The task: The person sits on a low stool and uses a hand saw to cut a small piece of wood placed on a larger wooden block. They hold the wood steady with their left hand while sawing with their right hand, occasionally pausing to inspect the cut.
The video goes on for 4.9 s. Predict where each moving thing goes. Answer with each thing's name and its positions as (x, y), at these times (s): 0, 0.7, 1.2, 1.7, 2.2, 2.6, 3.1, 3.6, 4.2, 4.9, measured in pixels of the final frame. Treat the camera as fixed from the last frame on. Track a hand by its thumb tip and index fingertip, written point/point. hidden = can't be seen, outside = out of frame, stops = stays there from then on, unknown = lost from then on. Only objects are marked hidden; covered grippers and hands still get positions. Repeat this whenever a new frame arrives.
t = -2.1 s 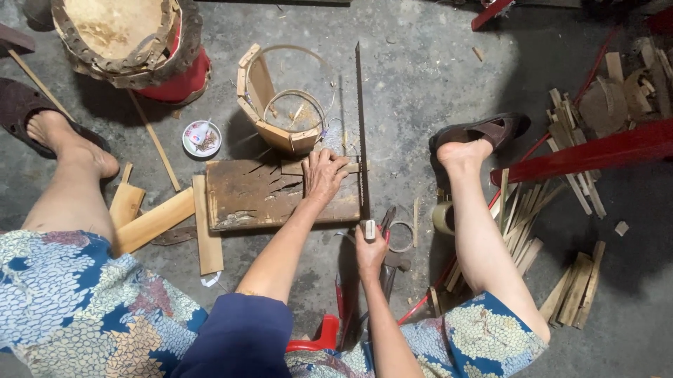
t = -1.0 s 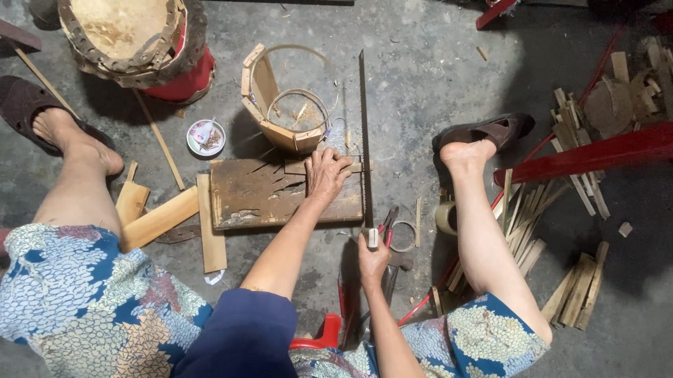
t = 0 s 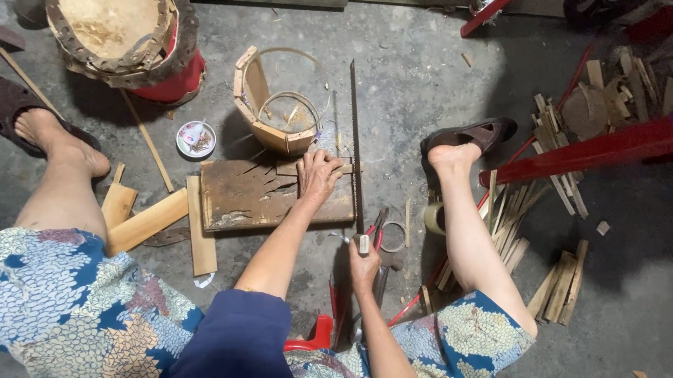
right hand: (466, 110)/(454, 111) (482, 124)/(456, 116) (485, 123)/(459, 112) (480, 119)/(456, 113) (484, 115)/(456, 110) (485, 122)/(459, 110) (482, 128)/(456, 116) (485, 122)/(454, 116) (487, 119)/(457, 114) (477, 136)/(459, 126)

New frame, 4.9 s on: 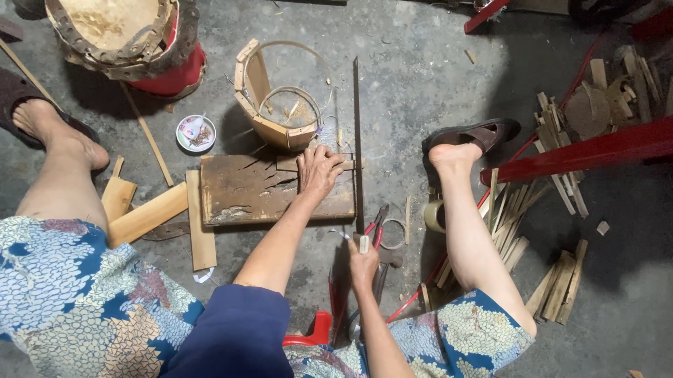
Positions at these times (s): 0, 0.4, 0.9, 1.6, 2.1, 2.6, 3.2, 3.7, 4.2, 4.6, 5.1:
right hand: (480, 135)/(462, 125) (489, 125)/(461, 116) (487, 127)/(457, 119) (488, 121)/(458, 115) (463, 146)/(437, 143) (349, 248)/(356, 253) (347, 241)/(353, 243) (345, 246)/(352, 249) (345, 247)/(352, 251) (345, 245)/(351, 247) (346, 238)/(351, 239)

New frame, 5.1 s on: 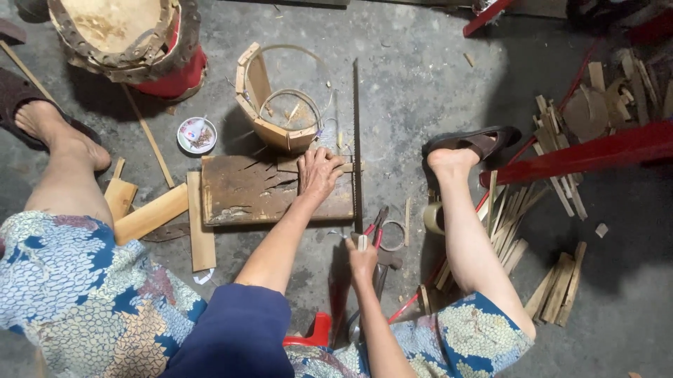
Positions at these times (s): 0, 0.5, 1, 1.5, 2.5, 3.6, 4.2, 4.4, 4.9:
hand saw with long dark blade: (357, 167) (356, 172) (357, 181) (358, 172) (357, 189) (387, 207) (399, 241) outside outside
small curved wooden strip: (321, 167) (319, 167) (320, 165) (321, 167) (320, 167) (313, 174) (345, 233) (346, 246) (337, 262)
left hand: (341, 172)/(341, 165) (340, 171)/(340, 165) (341, 172)/(341, 165) (341, 173)/(341, 165) (340, 173)/(340, 167) (329, 181)/(337, 172) (362, 236)/(376, 218) (368, 253)/(384, 238) (382, 276)/(388, 270)
right hand: (345, 240)/(351, 241) (343, 244)/(351, 245) (344, 251)/(352, 252) (346, 242)/(352, 243) (345, 256)/(352, 257) (360, 241)/(373, 242) (361, 234)/(392, 227) (440, 236)/(422, 215) (418, 258)/(412, 240)

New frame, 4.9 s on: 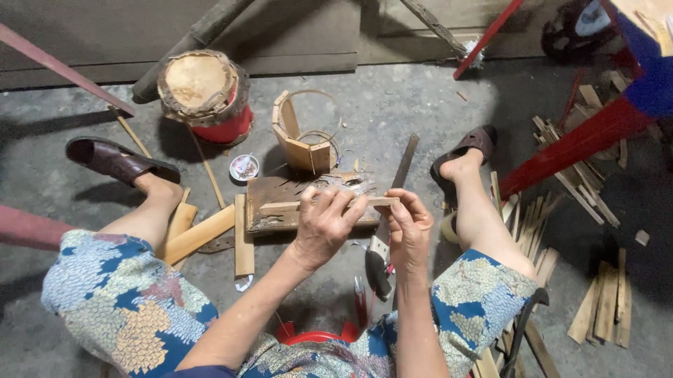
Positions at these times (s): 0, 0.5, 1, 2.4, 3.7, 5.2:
small curved wooden strip: (330, 204) (333, 202) (341, 207) (343, 193) (345, 179) (342, 179)
left hand: (361, 204)/(366, 201) (368, 213)/(366, 193) (334, 219)/(323, 196) (312, 197)/(305, 186) (318, 198)/(308, 176) (314, 199)/(305, 178)
right hand: (395, 201)/(392, 193) (401, 194)/(394, 198) (419, 203)/(412, 201) (376, 202)/(384, 193) (369, 196)/(386, 182) (394, 227)/(400, 219)

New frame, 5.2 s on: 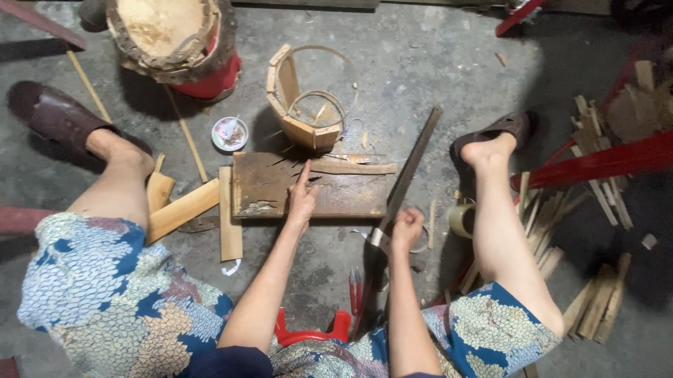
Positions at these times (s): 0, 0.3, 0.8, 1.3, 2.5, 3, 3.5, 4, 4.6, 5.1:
hand saw with long dark blade: (397, 196) (394, 205) (393, 208) (414, 214) (381, 183) (383, 186) (383, 182) (379, 187) (382, 183) (383, 177)
left hand: (318, 189)/(309, 163) (317, 190)/(308, 165) (342, 202)/(342, 176) (353, 186)/(357, 168) (374, 172)/(365, 168) stops
right hand: (402, 216)/(410, 208) (381, 228)/(399, 229) (370, 247)/(400, 233) (390, 239)/(394, 245) (372, 242)/(377, 240) stops

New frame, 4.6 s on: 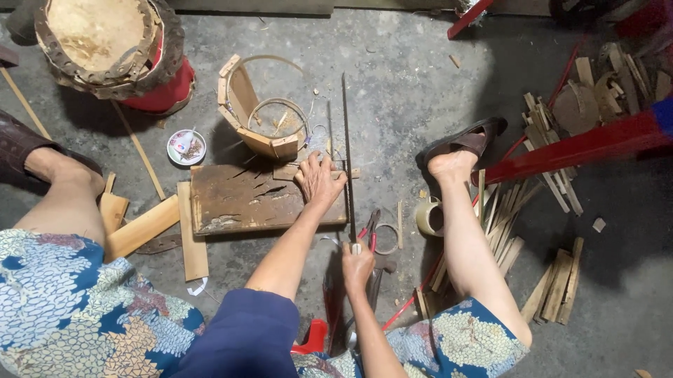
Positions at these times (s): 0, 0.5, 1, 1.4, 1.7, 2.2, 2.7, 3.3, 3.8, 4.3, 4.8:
right hand: (345, 244)/(350, 241) (344, 244)/(348, 242) (343, 247)/(349, 243) (343, 246)/(349, 242) (397, 157)/(399, 157) (493, 130)/(458, 122) (490, 135)/(456, 127) (481, 140)/(454, 129) (475, 135)/(449, 127) (465, 144)/(443, 130) (474, 131)/(448, 123)

